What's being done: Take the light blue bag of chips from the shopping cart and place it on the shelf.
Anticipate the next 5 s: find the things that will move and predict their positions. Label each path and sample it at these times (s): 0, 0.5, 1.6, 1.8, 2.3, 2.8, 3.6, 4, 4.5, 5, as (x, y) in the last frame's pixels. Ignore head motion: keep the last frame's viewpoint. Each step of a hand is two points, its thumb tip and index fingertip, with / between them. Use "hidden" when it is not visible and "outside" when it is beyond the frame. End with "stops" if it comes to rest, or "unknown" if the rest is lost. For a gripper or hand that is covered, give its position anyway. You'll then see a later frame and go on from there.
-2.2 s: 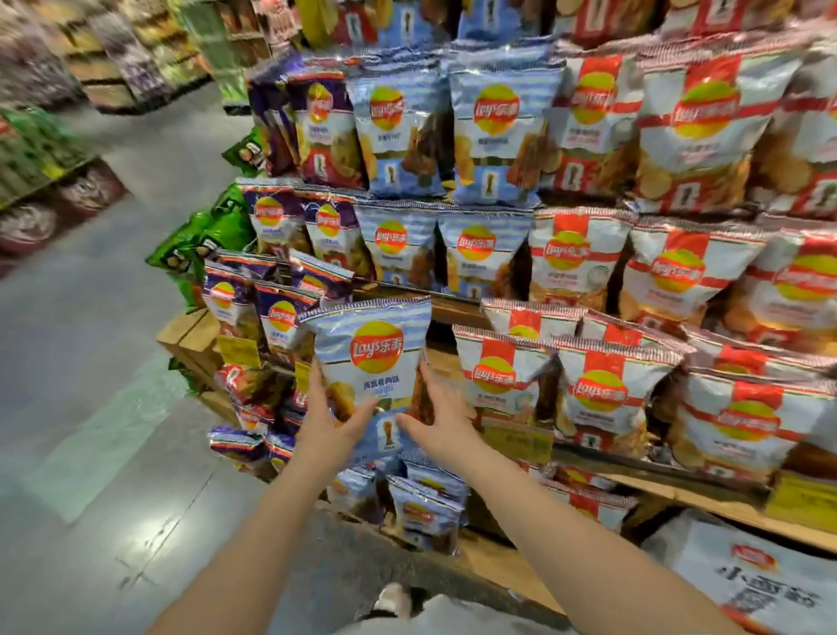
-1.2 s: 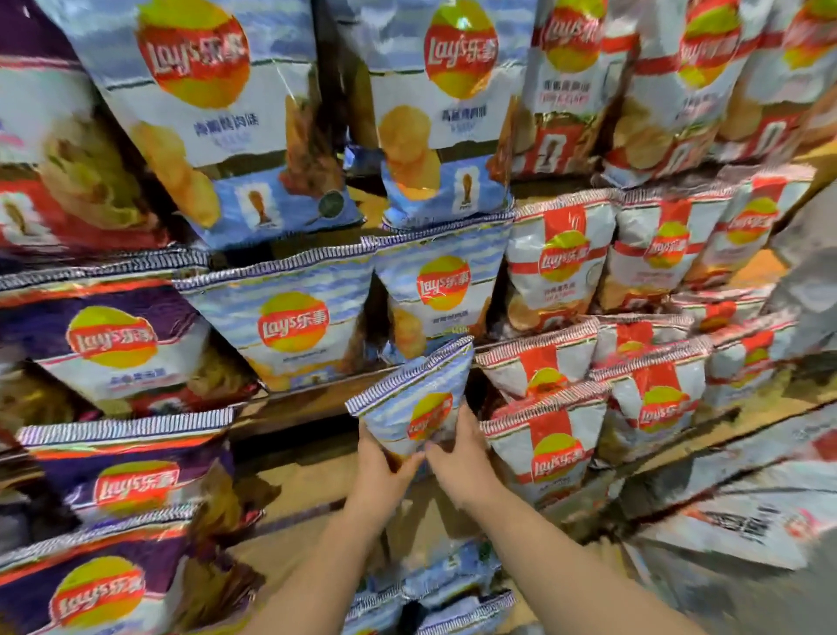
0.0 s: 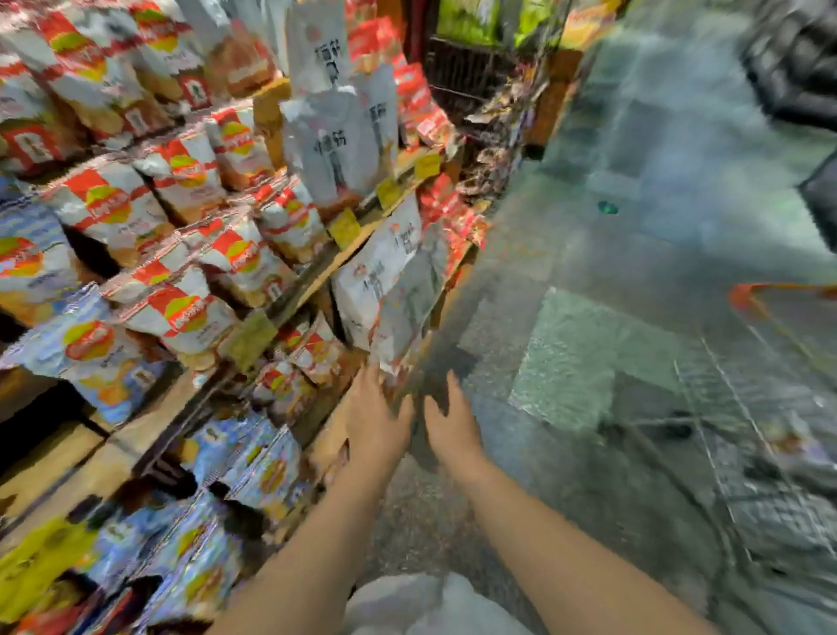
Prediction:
light blue Lay's chip bag: hidden (784, 457) (784, 457) (784, 457) (784, 457) (806, 453) outside outside outside outside
left hand: (412, 394)/(375, 361) (711, 419)/(690, 367) outside outside outside outside outside outside outside outside
right hand: (424, 393)/(445, 367) (719, 421)/(754, 412) outside outside (815, 459)/(832, 423) outside/(835, 415) outside outside outside outside

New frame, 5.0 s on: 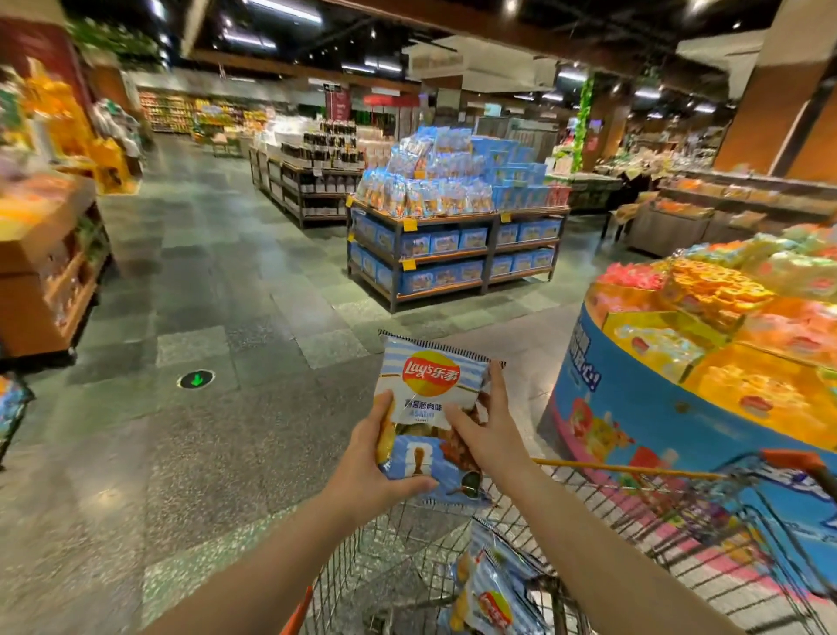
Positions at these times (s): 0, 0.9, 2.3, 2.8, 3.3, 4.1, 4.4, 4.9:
light blue Lay's chip bag: (432, 416) outside hidden hidden hidden hidden hidden hidden
right hand: (443, 402)/(492, 356) outside unknown

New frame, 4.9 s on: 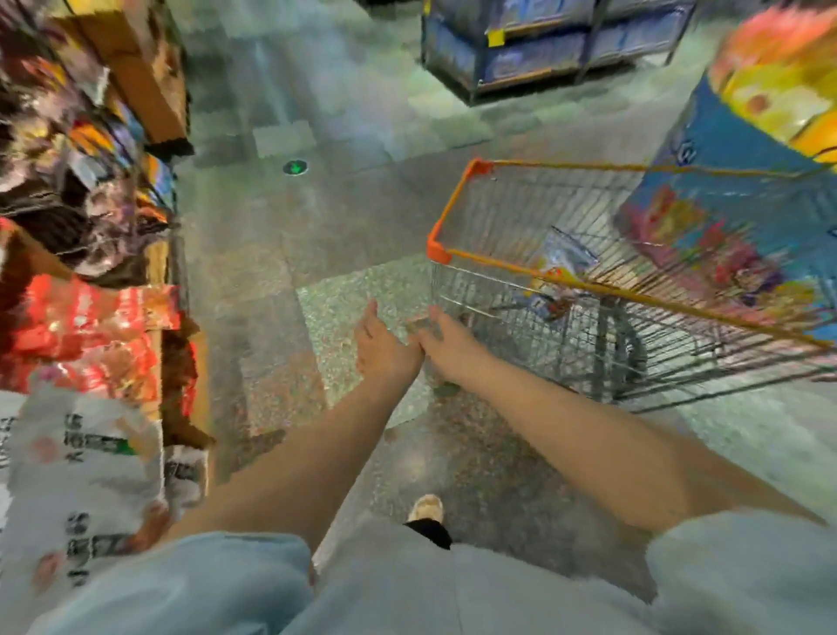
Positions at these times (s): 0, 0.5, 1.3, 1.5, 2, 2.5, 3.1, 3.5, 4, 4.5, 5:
light blue Lay's chip bag: (552, 285) (552, 285) (552, 285) (565, 284) (563, 277) (608, 194) (798, 215) outside outside hidden hidden
left hand: (419, 327)/(368, 299) (545, 224)/(528, 177) (557, 271)/(559, 242) (548, 284)/(554, 249) (559, 286)/(549, 269) (589, 208)/(594, 193) (728, 222)/(808, 176) (753, 520)/outside unknown
right hand: (416, 327)/(426, 305) (549, 216)/(571, 207) (571, 288)/(591, 277) (565, 303)/(575, 282) (565, 282)/(585, 252) (605, 187)/(652, 160) (798, 197)/outside outside unknown

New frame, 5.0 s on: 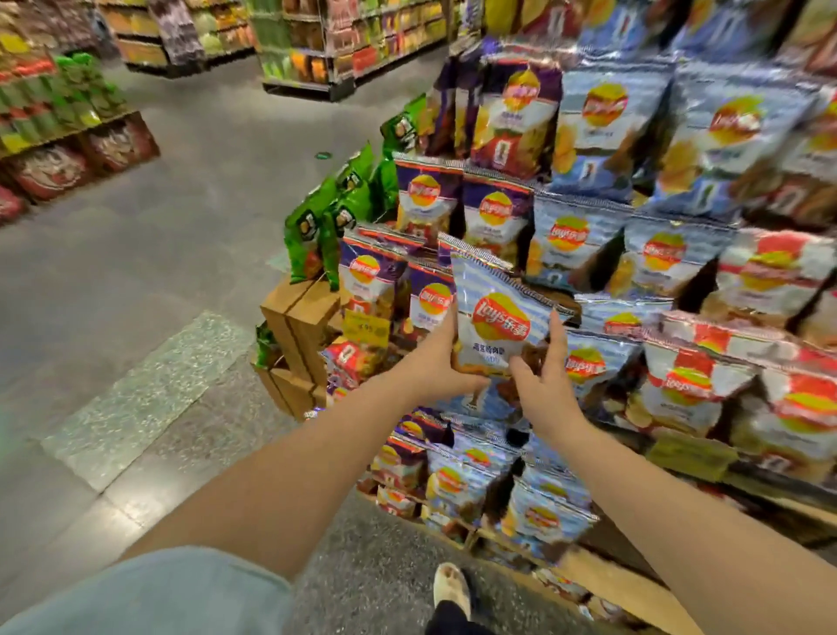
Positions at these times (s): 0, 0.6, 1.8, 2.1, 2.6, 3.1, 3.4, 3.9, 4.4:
light blue Lay's chip bag: (498, 334) (525, 290) (533, 296) (534, 307) (540, 292) (526, 297) (526, 297) hidden hidden
left hand: (493, 378)/(458, 301) (520, 290)/(506, 246) (523, 273)/(516, 264) (532, 290)/(524, 275) (540, 282)/(541, 253) (580, 343)/(596, 334) (690, 475)/(720, 458) unknown
right hand: (514, 352)/(551, 308) (533, 296)/(558, 269) (559, 289)/(567, 279) (565, 302)/(570, 293) (548, 291)/(563, 291) (589, 360)/(595, 361) (690, 492)/(707, 493) outside unknown

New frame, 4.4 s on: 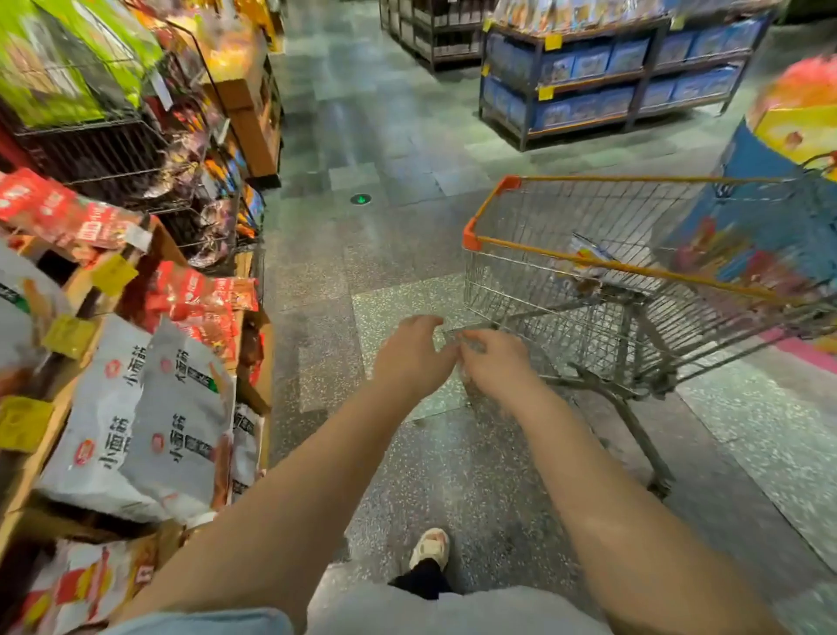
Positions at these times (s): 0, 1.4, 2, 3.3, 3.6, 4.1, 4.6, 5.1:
light blue Lay's chip bag: (591, 266) (591, 266) (586, 265) (559, 138) (490, 111) (356, 156) (55, 420) outside
left hand: (455, 338)/(440, 311) (583, 220)/(585, 201) (568, 274)/(581, 247) (559, 155)/(550, 105) (499, 133)/(482, 75) (369, 184)/(317, 125) (112, 425)/outside unknown
right hand: (457, 340)/(461, 329) (595, 229)/(611, 215) (583, 283)/(602, 253) (561, 147)/(580, 102) (496, 129)/(509, 72) (370, 171)/(351, 101) (99, 427)/outside outside

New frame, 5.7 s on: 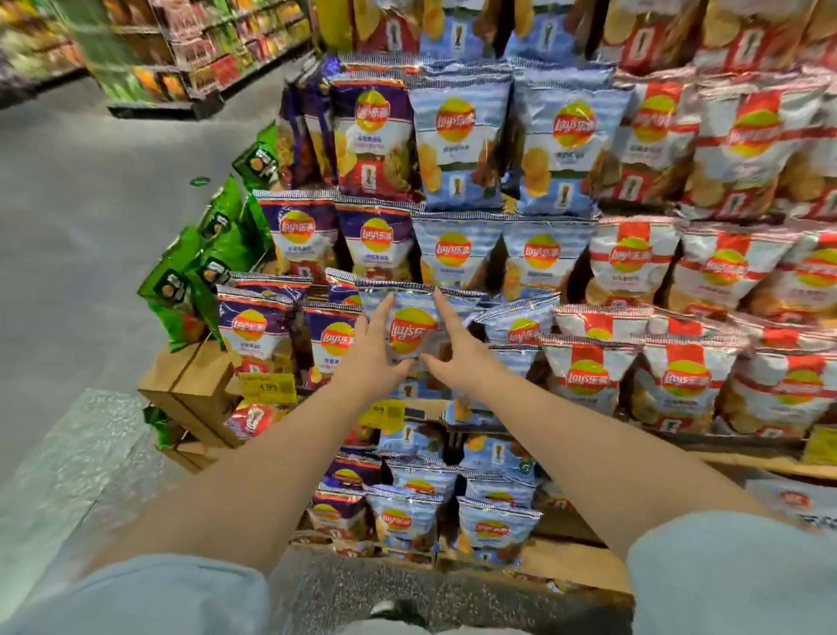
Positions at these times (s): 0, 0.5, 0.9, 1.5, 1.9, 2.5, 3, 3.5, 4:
light blue Lay's chip bag: (413, 338) (407, 322) (409, 334) (399, 351) (405, 353) (415, 352) (415, 339) (418, 346) (414, 349)
left hand: (415, 356)/(390, 291) (406, 336)/(394, 281) (405, 351)/(397, 301) (391, 364)/(386, 315) (398, 366)/(388, 321) (410, 364)/(420, 330) (417, 364)/(418, 310) (413, 375)/(425, 322) (435, 356)/(447, 308)
right hand: (420, 353)/(434, 288) (415, 335)/(430, 280) (417, 348)/(430, 305) (423, 362)/(415, 323) (409, 409)/(412, 378) (406, 392)/(434, 359) (414, 425)/(441, 363) (412, 402)/(427, 365) (429, 382)/(436, 350)

